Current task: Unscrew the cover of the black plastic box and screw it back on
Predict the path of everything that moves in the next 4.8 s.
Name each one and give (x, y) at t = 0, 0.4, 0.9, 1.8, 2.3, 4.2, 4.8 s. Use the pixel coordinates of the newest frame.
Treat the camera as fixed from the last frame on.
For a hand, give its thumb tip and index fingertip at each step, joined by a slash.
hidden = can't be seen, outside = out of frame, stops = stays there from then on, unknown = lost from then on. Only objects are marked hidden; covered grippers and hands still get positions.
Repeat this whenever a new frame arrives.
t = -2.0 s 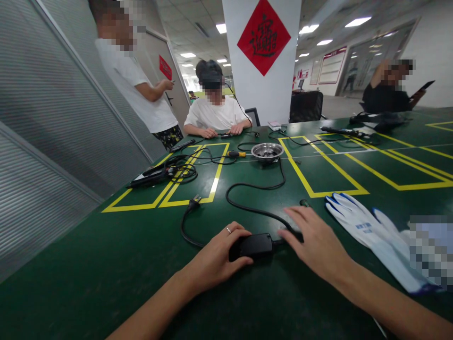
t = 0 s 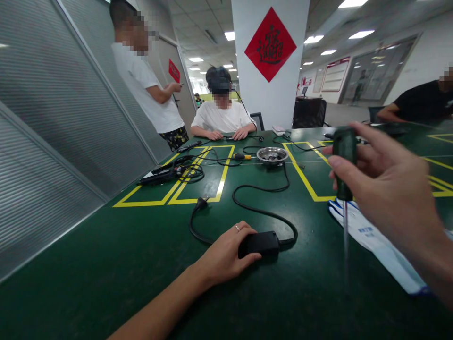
green-handled screwdriver: (345, 189) (316, 218) (322, 230) stops
black plastic box cover: (260, 241) (261, 240) (261, 241) (266, 238) (267, 242) (305, 200) (305, 213)
black plastic box base: (263, 251) (263, 251) (263, 252) (269, 250) (270, 253) (249, 247) (246, 241)
circuit board with black power cord: hidden hidden hidden hidden hidden (248, 238) (237, 215)
left hand: (259, 257)/(261, 238) (259, 258)/(261, 234) (259, 254)/(262, 235) (269, 258)/(263, 237) (272, 265)/(271, 232) (248, 248)/(248, 230) (238, 221)/(234, 211)
right hand: (334, 161)/(351, 122) (308, 215)/(306, 199) (284, 256)/(278, 221) (279, 246)/(273, 223) (279, 247)/(274, 225) (300, 204)/(300, 197) (258, 252)/(247, 231)

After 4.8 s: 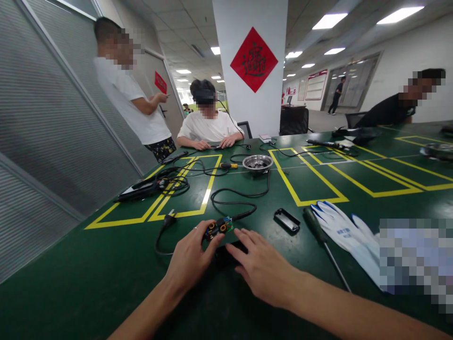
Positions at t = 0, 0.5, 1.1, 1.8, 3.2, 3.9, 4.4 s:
green-handled screwdriver: (321, 237) (321, 237) (321, 237) (321, 237) (321, 237) (316, 228) (335, 200)
black plastic box cover: (287, 221) (287, 221) (287, 221) (287, 222) (240, 258) (243, 259) (244, 257)
black plastic box base: (228, 255) (246, 266) (252, 277) (249, 270) (245, 271) (247, 271) (247, 267)
circuit board with black power cord: (219, 228) (233, 243) (250, 268) (248, 262) hidden hidden hidden
left hand: (220, 234)/(216, 224) (234, 252)/(233, 237) (244, 281)/(255, 260) (239, 275)/(255, 258) (241, 274)/(249, 247) (245, 274)/(253, 240) (241, 273)/(253, 254)
right hand: (239, 265)/(228, 245) (263, 281)/(256, 266) (280, 268)/(264, 262) (291, 229)/(288, 215) (284, 257)/(276, 243) (312, 228)/(319, 227) (339, 195)/(337, 192)

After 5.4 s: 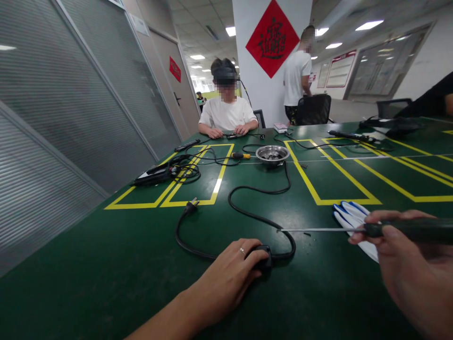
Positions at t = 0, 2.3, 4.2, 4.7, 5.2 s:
green-handled screwdriver: (375, 230) (354, 251) (373, 247) (364, 242) (355, 237)
black plastic box cover: (260, 254) (259, 252) (260, 252) (266, 248) (268, 250)
black plastic box base: (263, 265) (259, 265) (260, 264) (271, 259) (272, 261)
small black screw: (307, 234) (255, 258) hidden hidden hidden
left hand: (257, 272)/(270, 260) (237, 250)/(248, 248) (243, 261)/(248, 258) (258, 271)/(277, 256) (268, 270)/(277, 257)
right hand: (380, 229)/(392, 220) (366, 248)/(378, 237) (382, 247)/(414, 232) unknown

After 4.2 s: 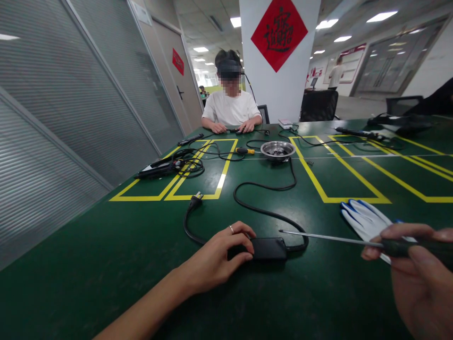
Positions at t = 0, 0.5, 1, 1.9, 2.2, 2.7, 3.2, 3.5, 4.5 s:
green-handled screwdriver: (391, 246) (383, 241) (374, 235) (314, 194) (313, 201) (323, 203) (319, 200) (321, 201) hidden
black plastic box base: (267, 260) (278, 255) (279, 257) (279, 258) (279, 258) (279, 258) (279, 258) (279, 258) (267, 261)
left hand: (249, 256)/(255, 254) (264, 267)/(284, 252) (275, 266)/(284, 253) (273, 265)/(284, 250) (274, 266)/(285, 250) (274, 266)/(285, 249) (275, 265)/(285, 249) (274, 265)/(286, 248) (258, 267)/(262, 240)

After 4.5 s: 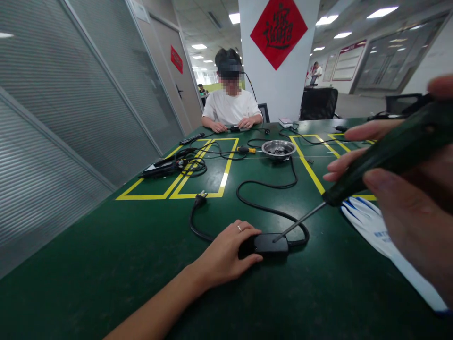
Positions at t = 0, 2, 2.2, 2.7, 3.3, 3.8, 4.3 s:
green-handled screwdriver: hidden (240, 218) (247, 218) (248, 217) (343, 213) (352, 238) (352, 238)
black plastic box cover: (269, 243) (268, 244) (268, 244) (268, 244) (258, 244) (234, 224) (231, 222)
black plastic box base: (271, 254) (270, 257) (270, 257) (270, 257) (262, 255) (238, 233) (237, 233)
left hand: (262, 259)/(266, 235) (262, 261)/(263, 237) (263, 261)/(264, 235) (264, 261)/(262, 239) (261, 261)/(262, 234) (237, 234)/(239, 219) (234, 230)/(236, 216)

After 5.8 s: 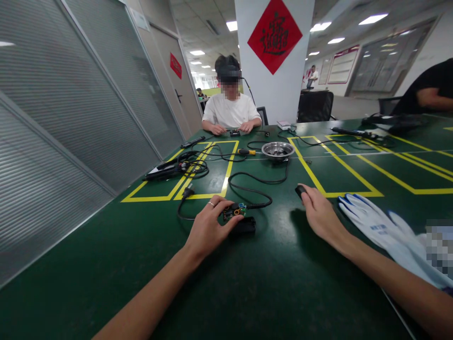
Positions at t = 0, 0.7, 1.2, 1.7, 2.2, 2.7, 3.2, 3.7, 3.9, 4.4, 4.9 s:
black plastic box cover: (302, 193) (295, 210) (295, 210) (295, 210) (295, 210) (295, 210) (297, 213) (285, 218) (269, 237) (268, 239) (269, 243)
black plastic box base: (243, 227) (243, 227) (275, 243) (274, 253) (268, 257) (274, 256) (272, 250) (262, 247) (264, 250) (270, 249) (272, 251)
circuit board with black power cord: (233, 212) (230, 209) (238, 216) (268, 246) (267, 248) (272, 250) (270, 243) (261, 238) (257, 245) hidden hidden
left hand: (241, 216)/(237, 205) (238, 213)/(234, 204) (245, 221)/(241, 210) (273, 265)/(271, 236) (260, 263)/(268, 239) (268, 264)/(283, 237) (269, 259)/(283, 238) (273, 245)/(269, 216) (276, 248)/(274, 222) (273, 258)/(274, 230) (274, 260)/(278, 226)
right hand: (296, 201)/(296, 192) (256, 247)/(244, 227) (289, 255)/(274, 244) (304, 248)/(287, 239) (304, 251)/(284, 240) (303, 234)/(294, 217) (307, 223)/(303, 213) (300, 236)/(299, 218) (288, 262)/(284, 240) (307, 241)/(300, 229) (332, 219)/(341, 215)

